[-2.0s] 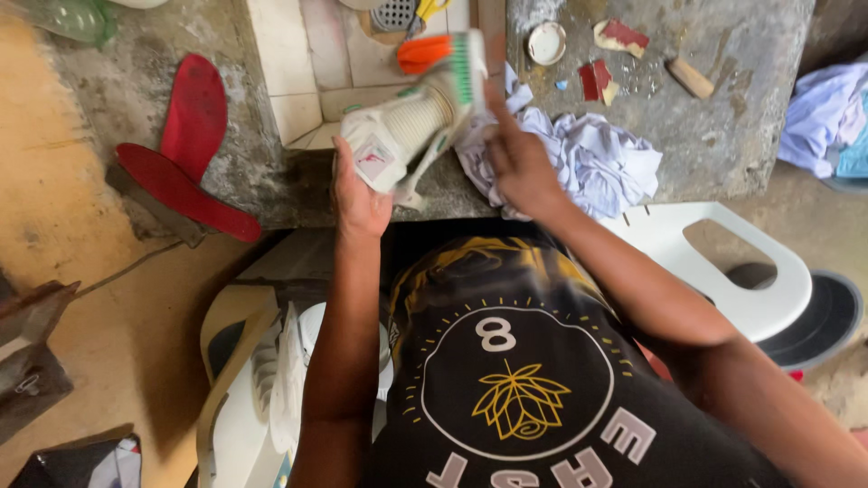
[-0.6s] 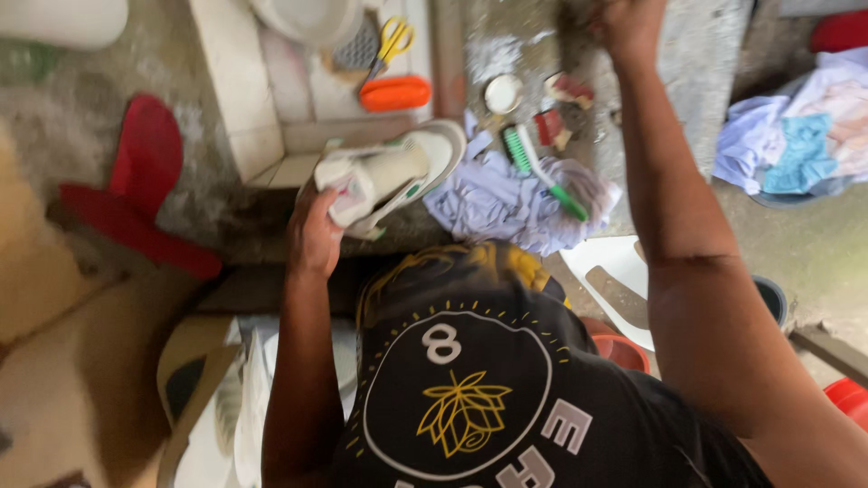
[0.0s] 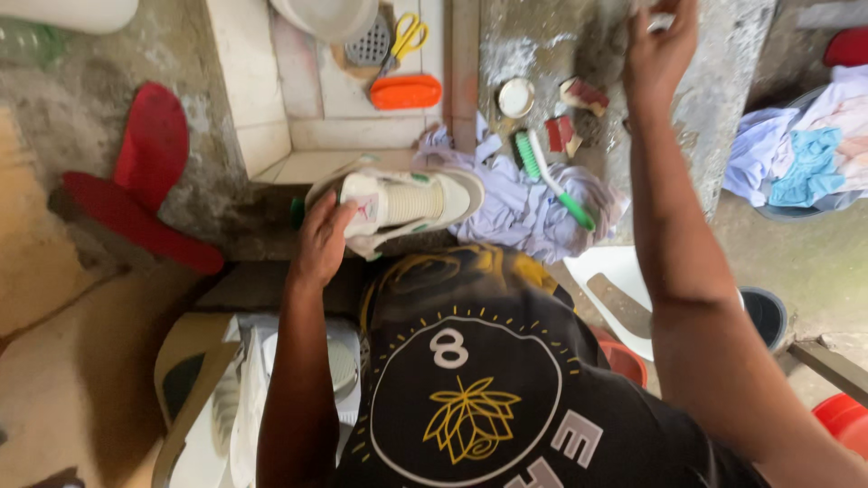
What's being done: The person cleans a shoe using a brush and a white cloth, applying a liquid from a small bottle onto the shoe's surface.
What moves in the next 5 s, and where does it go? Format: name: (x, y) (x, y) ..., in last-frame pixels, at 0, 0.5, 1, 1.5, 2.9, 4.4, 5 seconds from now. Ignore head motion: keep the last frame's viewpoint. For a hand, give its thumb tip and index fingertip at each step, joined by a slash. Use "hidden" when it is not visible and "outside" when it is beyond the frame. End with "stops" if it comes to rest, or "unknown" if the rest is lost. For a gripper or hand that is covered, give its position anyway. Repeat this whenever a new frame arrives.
white and green sneaker: (397, 203) (403, 194) (395, 196) (393, 198) (404, 153) (382, 178) (385, 187)
green and white scrub brush: (552, 179) (545, 164) (534, 106) (533, 98) (354, 156) (369, 202) (399, 189)
left hand: (350, 200)/(341, 187) (350, 183)/(350, 177) (341, 176)/(362, 174) (342, 175)/(361, 168) (334, 154)/(355, 155) (333, 164)/(365, 158) (341, 174)/(365, 162)
right hand: (645, 14)/(656, 9) (545, 185)/(557, 158) (566, 134)/(536, 86) (551, 129)/(539, 96) (397, 210)/(370, 160) (376, 212)/(401, 196) (401, 193)/(428, 169)

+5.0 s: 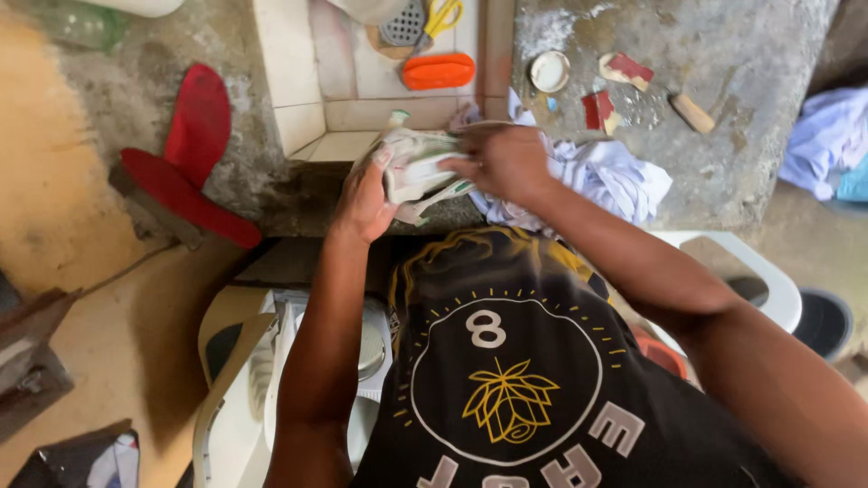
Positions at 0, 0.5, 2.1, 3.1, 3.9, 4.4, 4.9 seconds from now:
white and green sneaker: (427, 163) (441, 161) (453, 163) (466, 191) (465, 159) (468, 148) (463, 162)
green and white scrub brush: (441, 165) (434, 165) (463, 167) hidden (481, 170) (429, 184) (474, 174)
left hand: (385, 150)/(408, 138) (385, 151)/(410, 139) (411, 185)/(424, 176) (427, 176)/(455, 179) (410, 149)/(444, 151) (407, 139)/(441, 141) (408, 141)/(440, 140)
right hand: (444, 167)/(471, 144) (438, 161)/(460, 140) (462, 170)/(474, 157) unknown

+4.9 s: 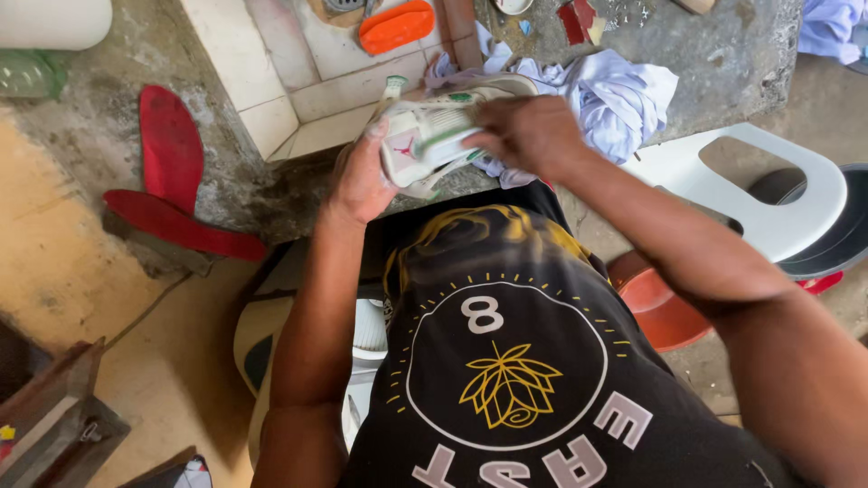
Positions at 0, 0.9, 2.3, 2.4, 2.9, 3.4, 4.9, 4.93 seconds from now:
green and white scrub brush: (458, 144) (547, 113) (412, 171) (458, 140) (467, 133) (416, 148) (513, 155) (514, 160)
left hand: (380, 123)/(416, 112) (382, 118)/(420, 110) (381, 107)/(428, 107) (382, 111)/(426, 108) (371, 127)/(438, 128) (430, 172)/(439, 166) (412, 159)/(392, 149) (409, 158)/(388, 152)
right hand: (452, 151)/(472, 128) (550, 115)/(578, 113) (436, 166)/(444, 131) (462, 150)/(479, 123) (461, 138)/(490, 130) (439, 145)/(467, 145) (516, 153)/(519, 181) (515, 156)/(520, 184)

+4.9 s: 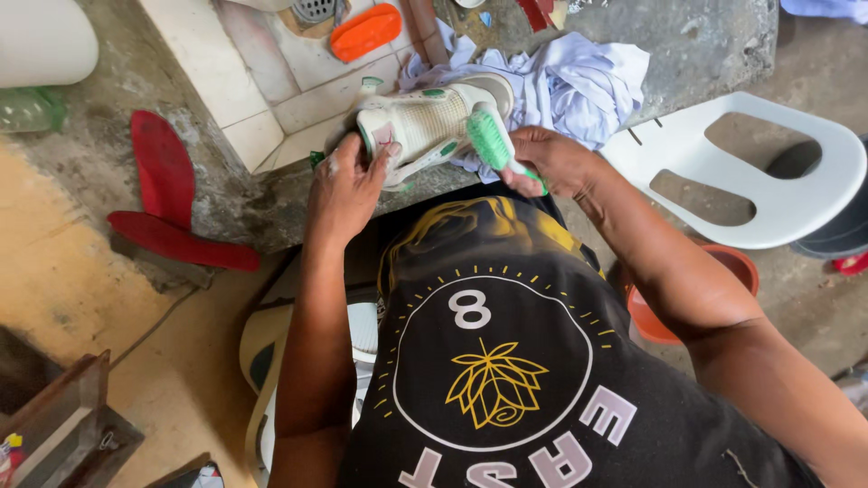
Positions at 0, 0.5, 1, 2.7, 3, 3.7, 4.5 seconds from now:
white and green sneaker: (423, 125) (426, 160) (430, 171) (432, 161) (432, 161) (442, 120) (435, 132)
green and white scrub brush: (500, 148) (489, 154) (476, 149) hidden hidden (427, 138) (409, 144)
left hand: (394, 152)/(376, 148) (410, 180)/(369, 169) (418, 131)/(417, 120) (233, 189)/(250, 186) (307, 185)/(325, 192) (412, 162)/(408, 133) (413, 160)/(421, 142)
right hand: (502, 144)/(508, 172) (491, 151)/(501, 183) (484, 144)/(482, 171) unknown

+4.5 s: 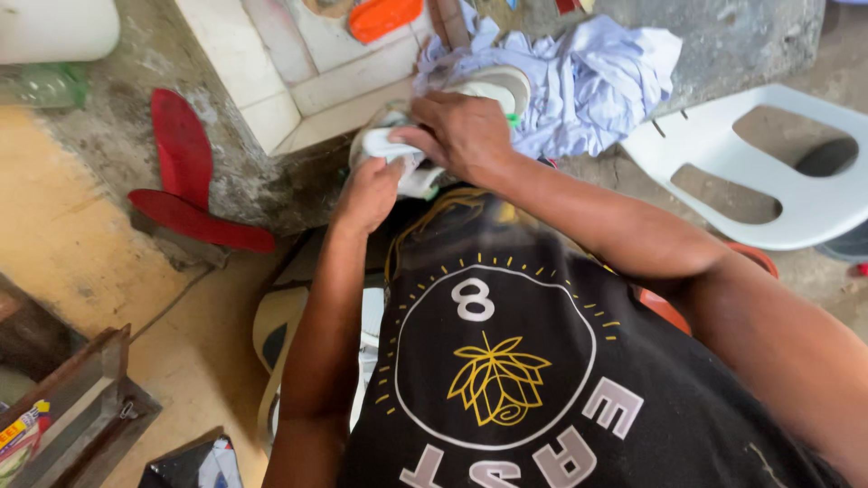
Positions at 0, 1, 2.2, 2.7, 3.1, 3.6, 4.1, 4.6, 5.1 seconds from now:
white and green sneaker: (427, 129) (429, 130) (413, 135) (411, 161) (412, 152) (395, 140) (395, 127) stops
green and white scrub brush: (397, 142) (448, 138) (441, 141) (428, 127) (418, 115) (406, 101) (400, 80) (420, 106) hidden
left hand: (405, 157)/(413, 139) (369, 123)/(394, 108) (331, 92)/(427, 93) (327, 137)/(401, 126) (347, 138)/(408, 129) (332, 133)/(390, 114) (335, 113)/(392, 96) (335, 108)/(389, 94) (392, 121)/(398, 116)
right hand: (393, 135)/(423, 119) (445, 145)/(461, 109) (449, 134)/(483, 105) unknown

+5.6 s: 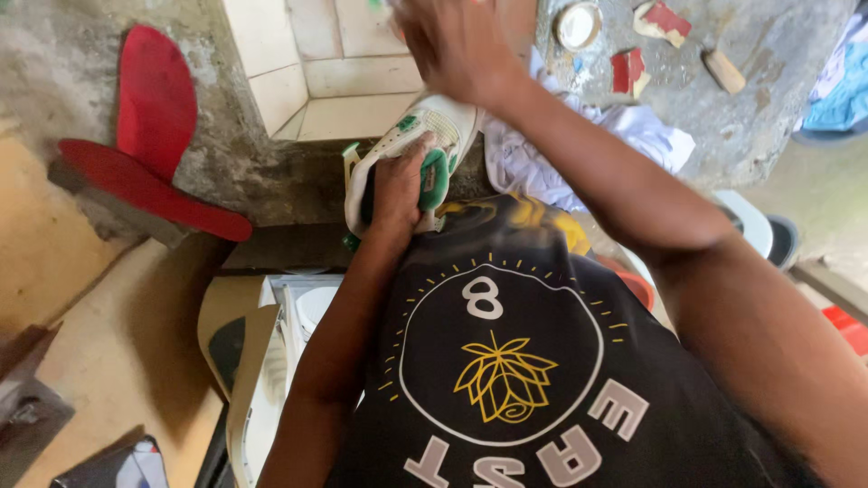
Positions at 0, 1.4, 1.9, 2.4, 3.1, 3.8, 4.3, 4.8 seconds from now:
white and green sneaker: (418, 149) (408, 147) (401, 142) (400, 152) (400, 152) (393, 148) (399, 151) (352, 184)
green and white scrub brush: hidden (437, 133) (473, 136) (478, 93) (435, 98) (438, 132) (451, 21) hidden
left hand: (424, 139)/(421, 129) (414, 145)/(411, 132) (404, 152)/(404, 140) (374, 158)/(389, 141) (364, 160)/(383, 138) (352, 157)/(380, 127) (356, 165)/(376, 139) (404, 198)/(402, 184)
right hand: (423, 58)/(407, 8) (481, 174)/(443, 129) (513, 180)/(477, 136) (511, 166)/(475, 114) (467, 161)/(442, 106) (498, 159)/(442, 121) (477, 77)/(454, 30) (423, 33)/outside

